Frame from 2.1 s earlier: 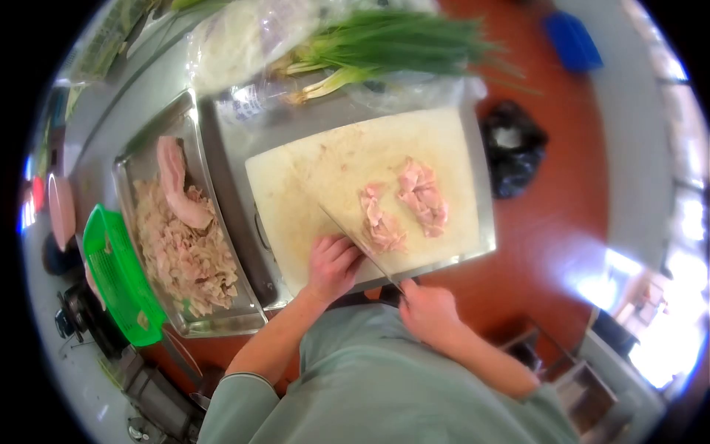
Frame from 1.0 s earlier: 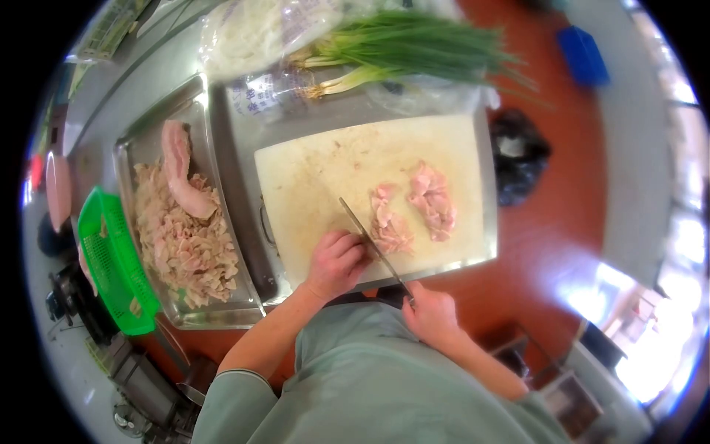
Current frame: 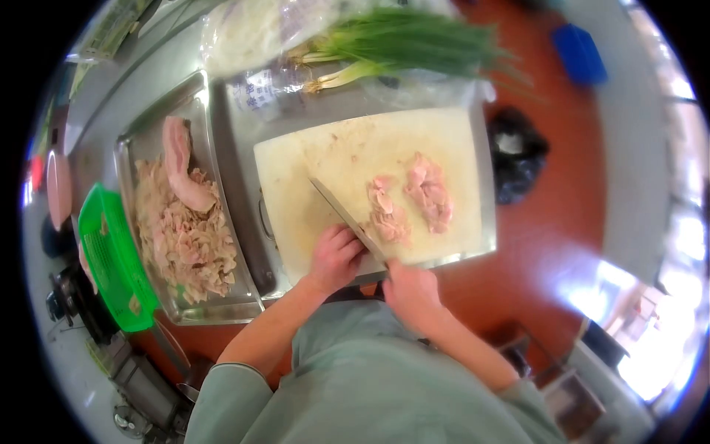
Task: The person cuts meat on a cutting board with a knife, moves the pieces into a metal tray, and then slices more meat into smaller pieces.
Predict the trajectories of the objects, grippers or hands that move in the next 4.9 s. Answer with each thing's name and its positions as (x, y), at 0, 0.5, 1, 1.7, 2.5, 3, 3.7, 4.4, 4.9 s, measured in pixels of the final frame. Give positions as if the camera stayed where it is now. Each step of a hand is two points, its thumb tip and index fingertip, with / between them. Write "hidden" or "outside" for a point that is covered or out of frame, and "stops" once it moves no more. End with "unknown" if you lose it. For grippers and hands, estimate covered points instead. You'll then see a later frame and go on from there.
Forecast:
steel cleaver: (351, 222) (378, 248) (371, 235) (365, 233) (369, 231) (336, 209) (345, 216) (472, 218) (417, 223)
batch of sliced pork: (412, 200) (412, 200) (412, 200) (412, 200) (412, 200) (412, 200) (412, 200) (436, 206) (407, 211)
left hand: (364, 250)/(364, 243) (364, 250)/(362, 243) (360, 252)/(359, 245) (353, 251)/(353, 244) (348, 247)/(350, 240) (347, 244)/(349, 239) (352, 244)/(353, 238) (443, 207)/(449, 180) (427, 228)/(421, 188)
right hand: (389, 282)/(393, 272) (409, 301)/(412, 290) (402, 285)/(405, 273) (398, 281)/(402, 270) (398, 283)/(400, 272) (375, 259)/(376, 246) (383, 262)/(387, 250) (466, 270)/(464, 265) (416, 277)/(417, 274)

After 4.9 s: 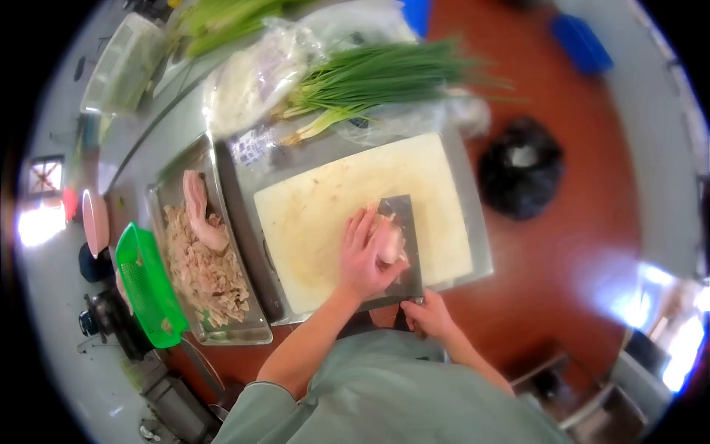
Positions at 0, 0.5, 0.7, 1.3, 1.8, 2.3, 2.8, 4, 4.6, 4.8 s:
steel cleaver: (404, 253) (301, 270) (204, 270) (258, 237) (395, 262) (387, 275) (430, 268) (437, 242) (426, 233) (421, 226)
long strip of pork belly: (197, 215) (197, 215) (197, 215) (197, 215) (213, 203) (213, 200) (321, 246) (357, 263) stops
batch of sliced pork: (388, 242) (272, 258) (188, 266) (170, 274) hidden hidden hidden hidden hidden hidden
left hand: (402, 258)/(387, 220) (270, 266)/(246, 246) (187, 269)/(171, 258) (174, 248)/(168, 242) (207, 192)/(206, 198) (208, 190)/(210, 190) (332, 248)/(332, 222) (422, 248)/(425, 239) stops
right hand: (404, 304)/(406, 302) (316, 318)/(318, 311) (233, 311)/(237, 301) (285, 293)/(293, 281) (391, 319)/(394, 312) (384, 329)/(388, 323) (417, 323)/(423, 313) (460, 298)/(463, 288) (455, 289)/(457, 279) (452, 284)/(455, 274)

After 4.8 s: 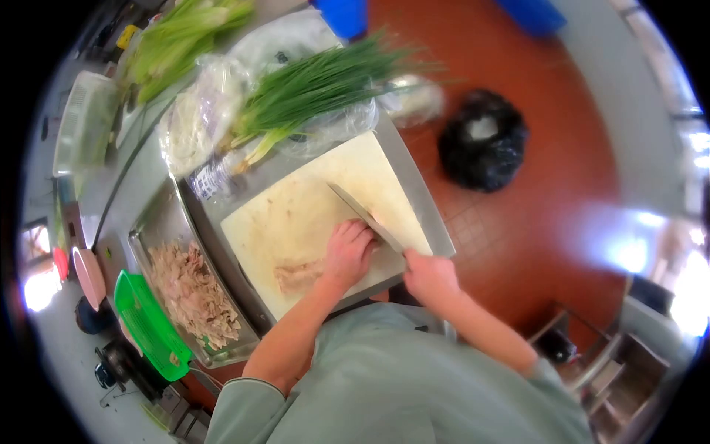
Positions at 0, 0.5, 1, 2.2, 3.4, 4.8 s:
steel cleaver: (371, 223) (381, 239) (348, 203) (370, 234) (368, 234) (346, 208)
right hand: (411, 272)/(412, 262) (417, 286)/(418, 275) (393, 251)/(394, 243) (410, 286)/(411, 275) (409, 290)/(409, 280) (387, 253)/(386, 241)

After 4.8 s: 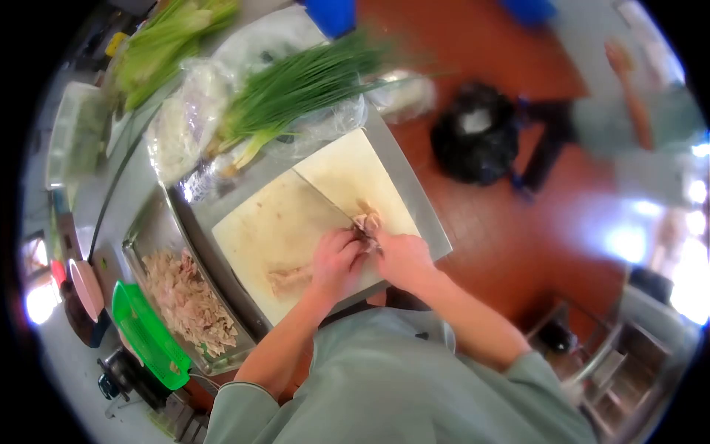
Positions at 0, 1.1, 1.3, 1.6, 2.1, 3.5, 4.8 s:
steel cleaver: (337, 209) (344, 213) (351, 232) (369, 236) (374, 246) (363, 251) (354, 247)
right hand: (381, 254)/(380, 242) (384, 259)/(381, 244) (396, 284)/(396, 272) (409, 287)/(409, 276) (413, 293)/(412, 283) (404, 300)/(406, 291) (402, 305)/(402, 297)

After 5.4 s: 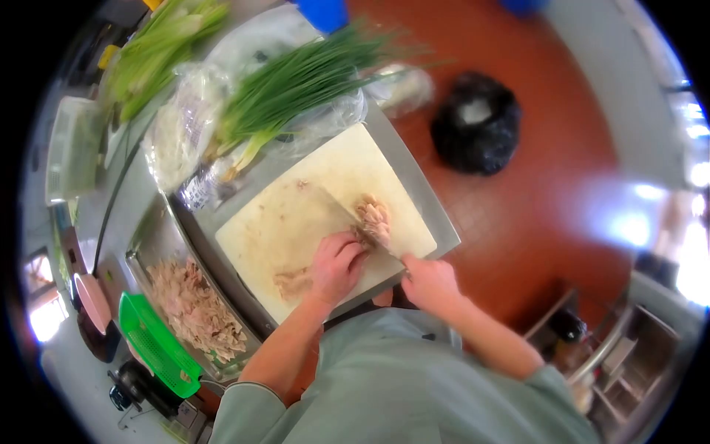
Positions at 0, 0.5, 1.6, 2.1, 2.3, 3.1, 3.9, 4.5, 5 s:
steel cleaver: (363, 228) (365, 250) (359, 249) (332, 214) (353, 231) (333, 220) (375, 269) (368, 231) (350, 250)
right hand: (401, 275)/(402, 262) (412, 301)/(411, 292) (406, 303)/(407, 296) (375, 259)/(376, 248) (397, 286)/(397, 275) (380, 268)/(381, 258) (412, 312)/(413, 304) (404, 287)/(404, 275) (399, 303)/(399, 293)

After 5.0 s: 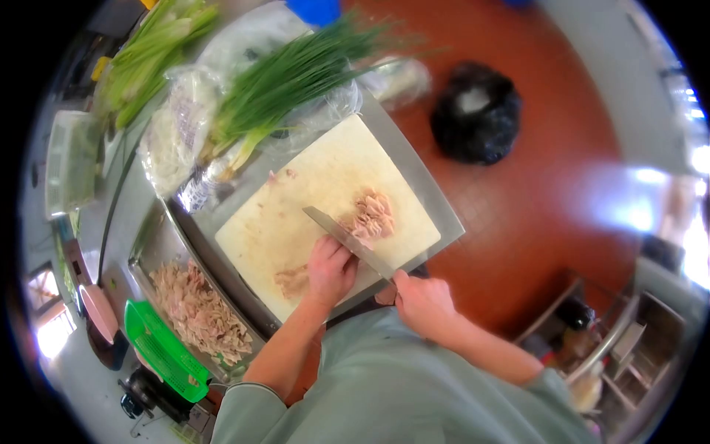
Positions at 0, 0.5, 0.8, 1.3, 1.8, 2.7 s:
steel cleaver: (352, 244) (343, 229) (348, 231) (359, 253) (313, 216) (353, 234)
long strip of pork belly: (303, 279) (300, 279) (299, 279) (302, 278) (299, 277) (341, 278)
left hand: (355, 257)/(358, 245) (356, 258)/(352, 252) (356, 261)/(354, 254) (353, 257)/(359, 244) (351, 257)/(353, 249) (330, 221)/(326, 215)
right hand: (404, 298)/(403, 287) (389, 273)/(389, 260) (398, 283)/(398, 272) (410, 303)/(410, 296) (366, 261)/(367, 250) (396, 273)/(392, 253)

